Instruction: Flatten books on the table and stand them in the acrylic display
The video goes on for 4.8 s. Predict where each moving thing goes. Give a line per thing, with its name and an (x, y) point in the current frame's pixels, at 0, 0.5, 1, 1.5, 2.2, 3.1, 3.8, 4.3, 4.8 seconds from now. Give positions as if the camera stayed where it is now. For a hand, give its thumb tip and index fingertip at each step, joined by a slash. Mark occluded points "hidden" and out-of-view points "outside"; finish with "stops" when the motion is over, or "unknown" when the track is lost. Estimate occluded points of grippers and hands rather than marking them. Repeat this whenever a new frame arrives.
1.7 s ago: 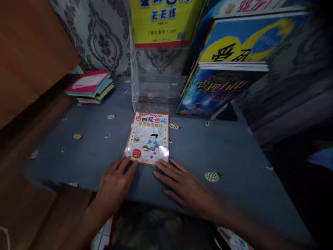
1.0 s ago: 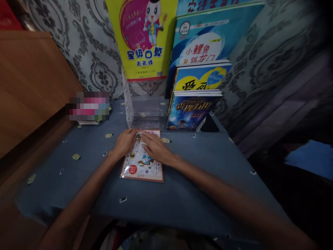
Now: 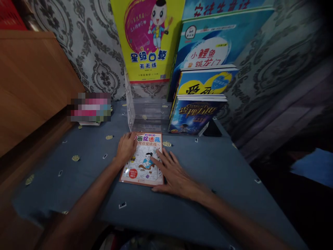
orange-bordered picture puzzle book: (143, 158) (143, 157) (142, 156) (144, 150) (144, 149) (145, 145) (142, 135) (145, 128) (146, 127)
left hand: (135, 139)/(137, 135) (127, 136)/(126, 131) (133, 138)/(136, 135) (130, 134)/(134, 130) (127, 132)/(130, 127) (122, 133)/(130, 133) (124, 139)/(127, 139) (131, 132)/(132, 130) (110, 100)/(112, 102)
right hand: (151, 192)/(150, 158) (153, 194)/(149, 159) (153, 194)/(149, 158) (156, 170)/(164, 140) (160, 163)/(158, 146) (166, 155)/(158, 146) (163, 140)/(158, 135) (161, 131)/(158, 129) (163, 131)/(159, 129)

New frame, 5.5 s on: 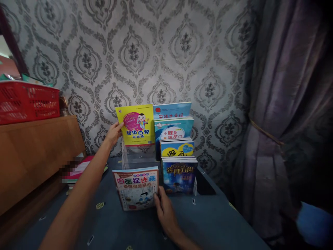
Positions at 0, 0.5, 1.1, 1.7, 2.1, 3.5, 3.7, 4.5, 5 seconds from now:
orange-bordered picture puzzle book: (137, 190) (136, 190) (135, 190) (135, 189) (136, 189) (134, 134) (134, 135) (137, 140) (138, 140)
left hand: (125, 122)/(125, 123) (126, 120)/(126, 122) (122, 107)/(119, 110) (105, 155)/(112, 157) (124, 194)/(125, 190) (122, 135)/(125, 135) (123, 136)/(124, 137) stops
right hand: (155, 194)/(151, 189) (155, 194)/(151, 188) (156, 193)/(151, 190) (155, 193)/(151, 191) (153, 193)/(151, 191) (148, 141)/(149, 140) (147, 143)/(148, 142) (147, 153)/(142, 141) (145, 158)/(140, 148)

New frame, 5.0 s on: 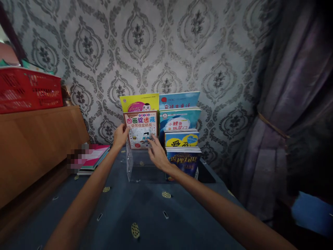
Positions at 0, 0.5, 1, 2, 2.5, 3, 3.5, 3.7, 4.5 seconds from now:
left hand: (129, 127)/(128, 130) (129, 127)/(128, 130) (127, 126)/(129, 129) (126, 130)/(128, 134) (125, 133)/(127, 136) (126, 141)/(125, 137) (100, 165)/(94, 161) (97, 168)/(94, 164) (93, 167)/(92, 169)
right hand: (150, 148)/(145, 138) (149, 146)/(146, 138) (151, 151)/(146, 142) (153, 177)/(146, 169) (152, 185)/(145, 178) (152, 193)/(144, 186) (153, 195)/(145, 192) (152, 195)/(145, 193) (152, 195)/(146, 195)

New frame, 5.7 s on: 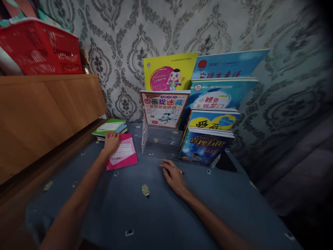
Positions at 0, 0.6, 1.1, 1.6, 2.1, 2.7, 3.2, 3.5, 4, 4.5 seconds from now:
pink picture puzzle book: (122, 151) (127, 160) (138, 174) (171, 192) (171, 191) (165, 183) stops
left hand: (120, 139)/(120, 136) (122, 148)/(121, 147) (127, 160)/(121, 158) (144, 174)/(139, 178) (145, 164)/(152, 163) (146, 164)/(149, 163) (146, 166)/(149, 164) (145, 165)/(149, 164) (141, 177)/(146, 171) (143, 177)/(146, 175)
right hand: (165, 169)/(158, 166) (164, 169)/(157, 167) (165, 169)/(158, 165) (160, 183)/(155, 177) (159, 184)/(153, 179) (145, 206)/(136, 197) (138, 204)/(133, 196) (138, 199)/(133, 193) (145, 181)/(140, 178) (148, 178)/(144, 170)

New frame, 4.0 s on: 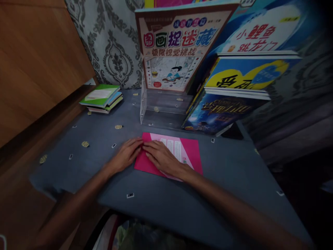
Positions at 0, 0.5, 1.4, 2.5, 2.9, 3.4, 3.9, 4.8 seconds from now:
left hand: (140, 149)/(146, 142) (143, 148)/(146, 145) (151, 143)/(153, 139) (158, 142)/(164, 136) (176, 146)/(189, 141) (185, 157)/(197, 154) (194, 180)/(206, 182) (194, 186)/(198, 179)
right hand: (145, 152)/(139, 149) (148, 149)/(144, 141) (154, 152)/(152, 137) (196, 150)/(187, 142) (203, 147)/(193, 138) (201, 150)/(191, 140) (197, 153)/(189, 142) (194, 155)/(186, 145)

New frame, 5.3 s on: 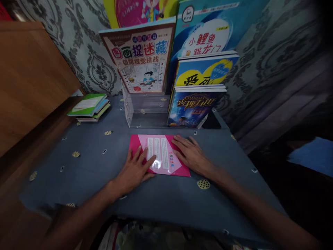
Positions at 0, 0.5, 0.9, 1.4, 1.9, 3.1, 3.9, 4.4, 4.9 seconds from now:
pink picture puzzle book: (158, 154) (157, 153) (157, 154) (159, 151) (156, 151) (138, 158) stops
left hand: (153, 175)/(155, 157) (140, 173)/(140, 163) (136, 175)/(136, 167) (136, 168)/(139, 159) (135, 164)/(134, 166) (124, 142)/(127, 139) (130, 138)/(136, 132) (134, 137)/(141, 132) (139, 139)/(149, 133)
right hand: (174, 150)/(168, 141) (144, 162)/(134, 158) (139, 154)/(135, 146) (145, 175)/(141, 153) (180, 155)/(175, 148) (159, 148)/(155, 141) (145, 146)/(142, 136) (145, 146)/(143, 136) (152, 142)/(150, 135)

